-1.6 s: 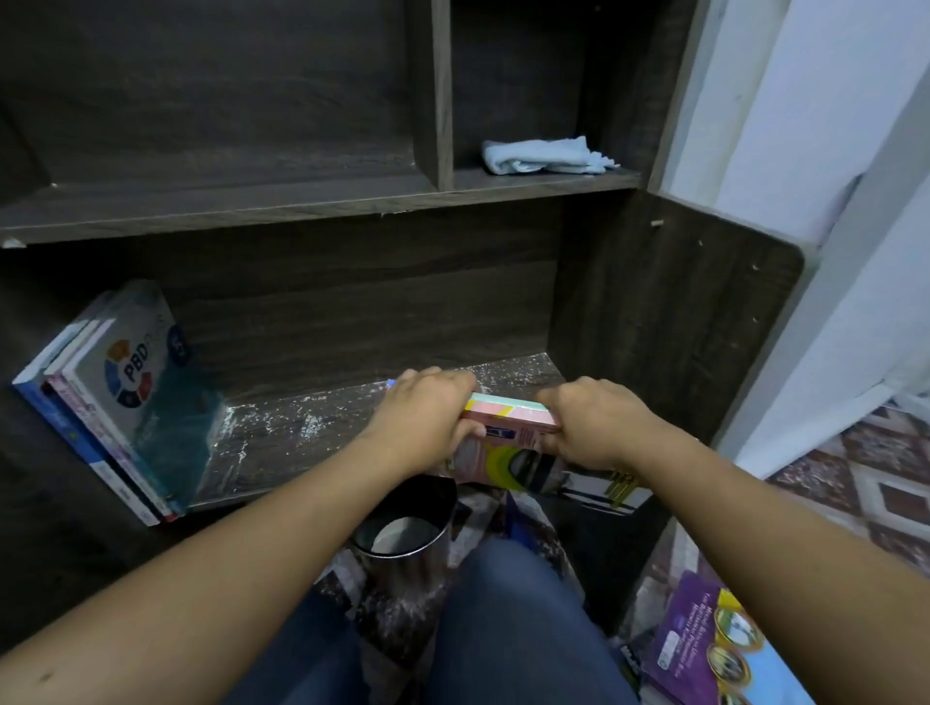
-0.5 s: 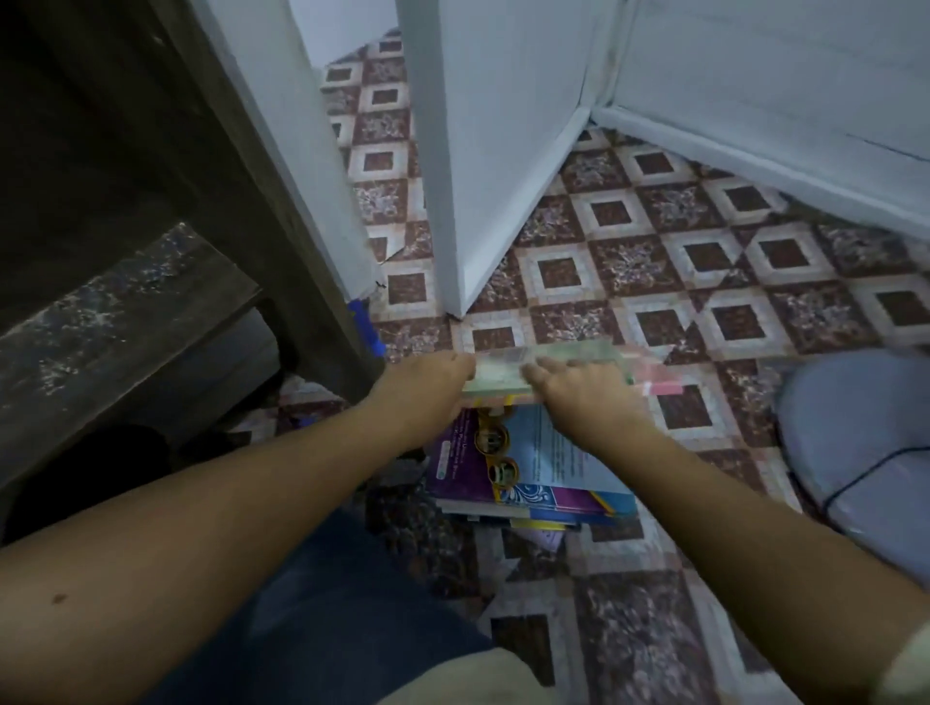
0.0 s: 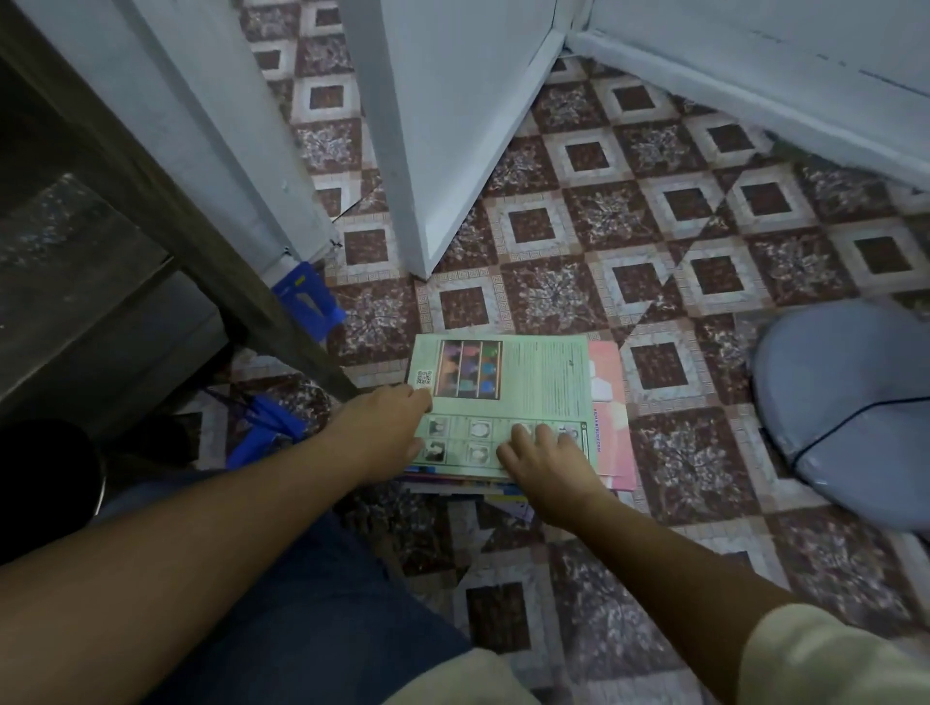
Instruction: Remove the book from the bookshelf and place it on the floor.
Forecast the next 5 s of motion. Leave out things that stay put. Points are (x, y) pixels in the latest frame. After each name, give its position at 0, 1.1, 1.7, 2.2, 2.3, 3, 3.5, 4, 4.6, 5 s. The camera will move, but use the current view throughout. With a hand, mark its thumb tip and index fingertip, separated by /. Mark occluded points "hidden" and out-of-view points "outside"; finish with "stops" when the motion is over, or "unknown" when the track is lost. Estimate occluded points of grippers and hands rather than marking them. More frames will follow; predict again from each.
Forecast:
bunch of books with green and pink covers: (516, 407) (468, 454) stops
left hand: (428, 430)/(433, 399) outside unknown
right hand: (539, 477)/(516, 445) outside outside unknown

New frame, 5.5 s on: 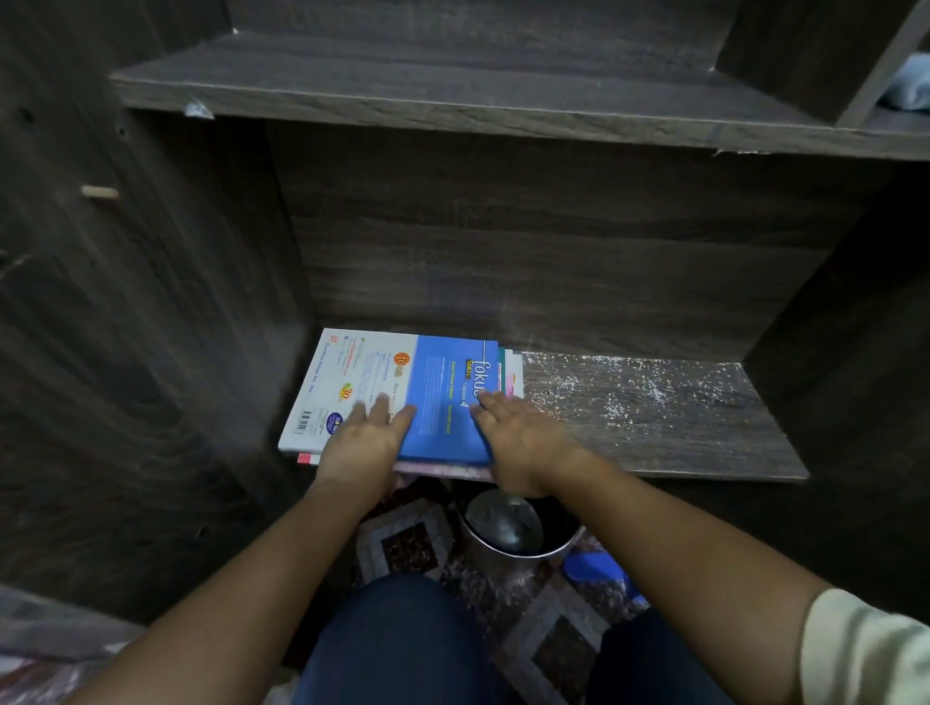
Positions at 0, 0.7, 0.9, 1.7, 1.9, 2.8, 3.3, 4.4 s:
bunch of books with blue and white Fokus cover: (400, 397) (400, 386) (399, 372) (646, 466) (922, 614) outside outside hidden
bunch of books with teal and white PBD cover: (436, 471) (436, 471) (436, 471) (436, 471) (436, 471) hidden hidden (436, 427)
left hand: (401, 477)/(410, 397) (398, 438)/(402, 391) (349, 425)/(365, 399) (611, 411)/(627, 395) (866, 532)/(875, 501) outside outside (436, 483)/(438, 427)
right hand: (490, 454)/(471, 393) (471, 433)/(464, 419) (474, 439)/(464, 415) (696, 457)/(701, 409) outside outside outside (534, 480)/(530, 452)

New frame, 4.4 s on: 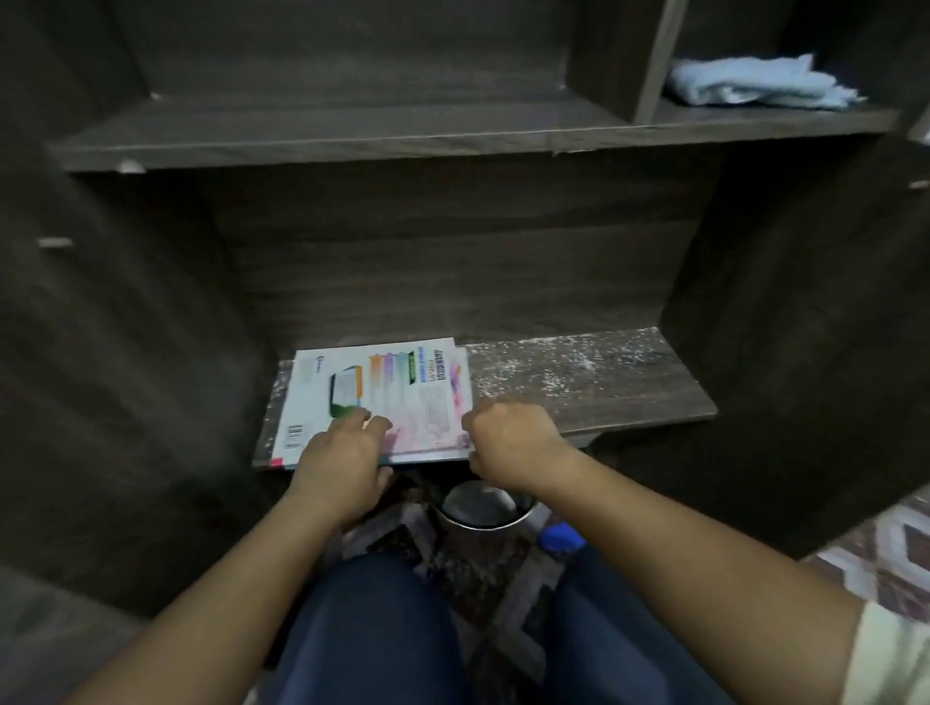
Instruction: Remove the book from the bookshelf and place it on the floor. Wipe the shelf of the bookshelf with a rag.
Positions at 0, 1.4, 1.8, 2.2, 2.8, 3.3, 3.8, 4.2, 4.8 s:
bunch of books with teal and white PBD cover: (375, 403) (358, 368) (439, 366) (687, 461) outside outside outside (886, 638) (886, 638)
left hand: (393, 463)/(390, 416) (325, 390)/(336, 356) (402, 349)/(428, 322) (684, 425)/(668, 394) outside outside (882, 704)/(870, 669) (848, 610)/(836, 574) (660, 404)/(651, 388)
right hand: (476, 444)/(472, 423) (428, 357)/(407, 336) (498, 345)/(485, 316) (764, 457)/(750, 422) outside outside outside (911, 666)/(911, 621) (719, 401)/(720, 391)

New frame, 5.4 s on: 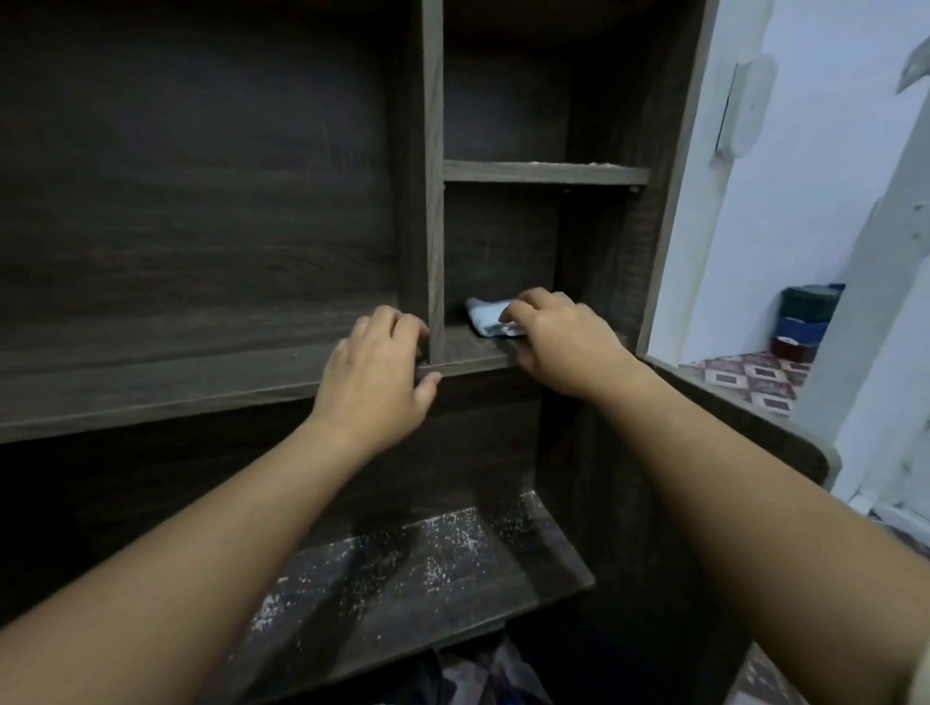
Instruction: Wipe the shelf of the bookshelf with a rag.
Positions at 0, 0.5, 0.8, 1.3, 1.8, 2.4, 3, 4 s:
light blue rag: (497, 317) (492, 319) (493, 299) (449, 498) (441, 588) (430, 567) (426, 569) (461, 568)
left hand: (440, 370)/(426, 325) (434, 361)/(411, 349) (430, 364)/(411, 342) (394, 558)/(394, 519) outside/(397, 697) outside outside outside
right hand: (517, 340)/(508, 311) (502, 325)/(509, 313) (516, 318)/(519, 277) (462, 534)/(451, 475) (471, 617)/(430, 572) (442, 594)/(425, 555) (440, 597)/(422, 556) (452, 594)/(439, 567)

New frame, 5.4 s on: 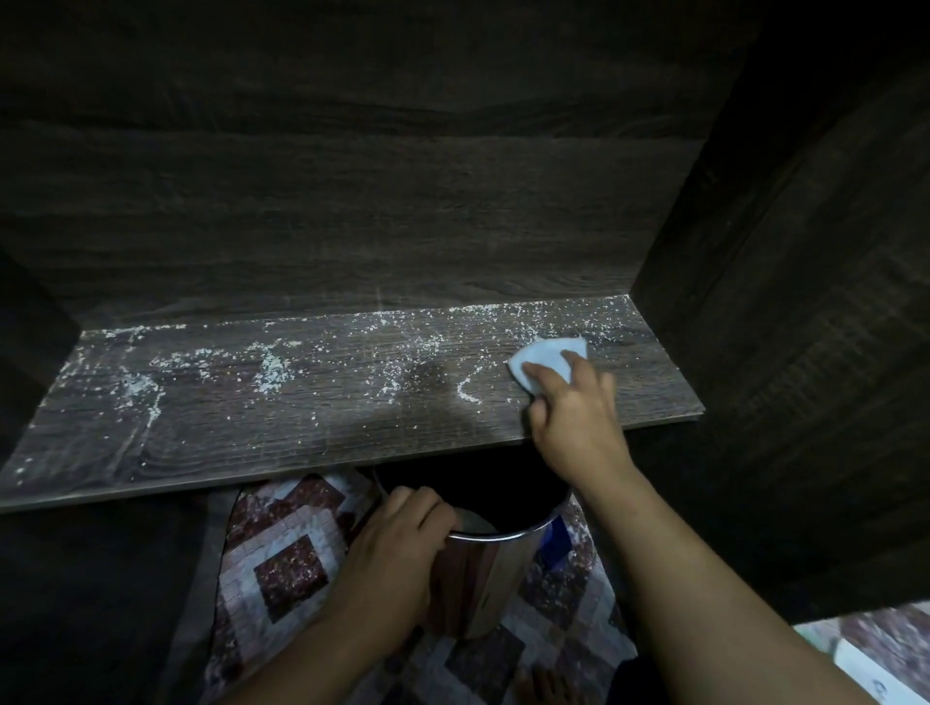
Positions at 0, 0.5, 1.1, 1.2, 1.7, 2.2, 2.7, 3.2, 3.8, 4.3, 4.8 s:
light blue rag: (546, 363) (525, 361) (488, 378) (501, 341) (479, 363) (489, 322) (480, 381) (544, 341) (507, 410) (498, 427) (517, 377)
striped waste bin with metal rim: (477, 535) (468, 537) (463, 542) (464, 545) (461, 551) (459, 559) (461, 562) (472, 568) (491, 560) (487, 565) (502, 552)
left hand: (434, 550)/(452, 540) (430, 540)/(449, 541) (426, 543)/(446, 541) (423, 550)/(446, 540) (421, 561)/(444, 549) (426, 569)/(449, 554) (426, 570)/(447, 556) (445, 555)/(467, 544) (460, 550)/(482, 540) (461, 546)/(483, 538) (474, 541)/(498, 533)
right hand: (538, 396)/(526, 358) (535, 401)/(513, 373) (516, 413)/(481, 381) (526, 391)/(508, 325) (494, 402)/(481, 362) (518, 346)/(486, 294) (500, 408)/(467, 369) (564, 360)/(537, 328) (533, 443)/(496, 405) (519, 451)/(503, 424) (535, 406)/(525, 368)

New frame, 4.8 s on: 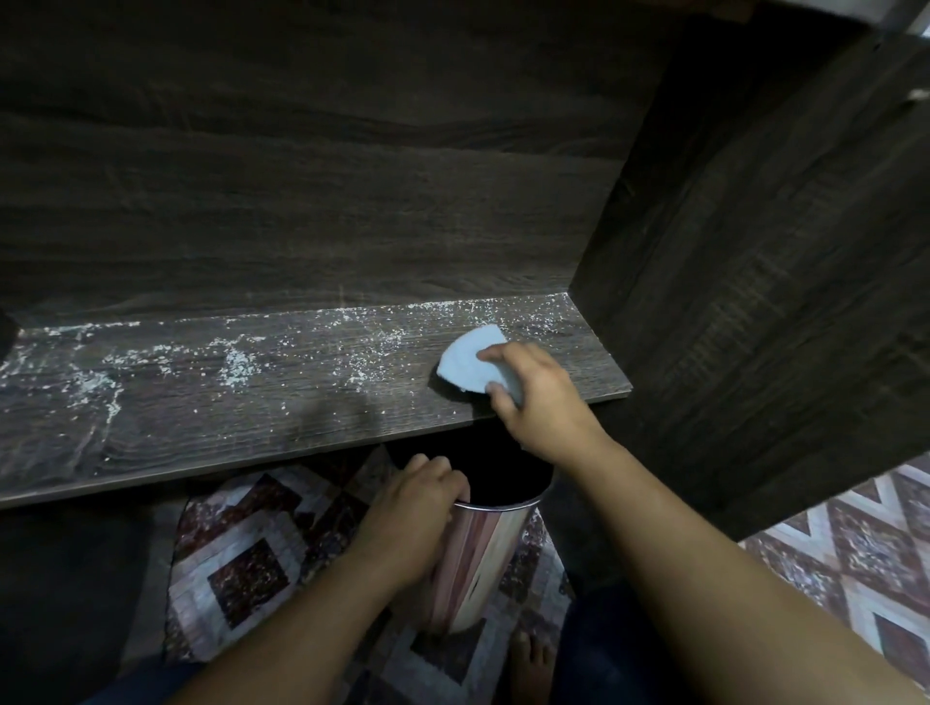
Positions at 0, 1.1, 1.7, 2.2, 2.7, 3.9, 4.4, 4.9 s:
light blue rag: (477, 360) (589, 314) (536, 339) (563, 287) (540, 311) (474, 309) (541, 298) (508, 312)
striped waste bin with metal rim: (468, 517) (497, 503) (500, 496) (489, 491) (483, 489) (485, 487) (472, 488) (462, 499)
left hand: (443, 511)/(464, 501) (465, 522)/(493, 503) (477, 520)/(499, 496) (459, 509)/(483, 487) (455, 502)/(476, 483) (453, 496)/(475, 481) (444, 498)/(466, 479) (434, 505)/(456, 488)
right hand: (493, 385)/(483, 353) (597, 342)/(582, 308) (534, 360)/(533, 325) (563, 314)/(557, 283) (538, 329)/(533, 306) (486, 318)/(479, 298) (543, 310)/(552, 288) (519, 329)/(522, 297)

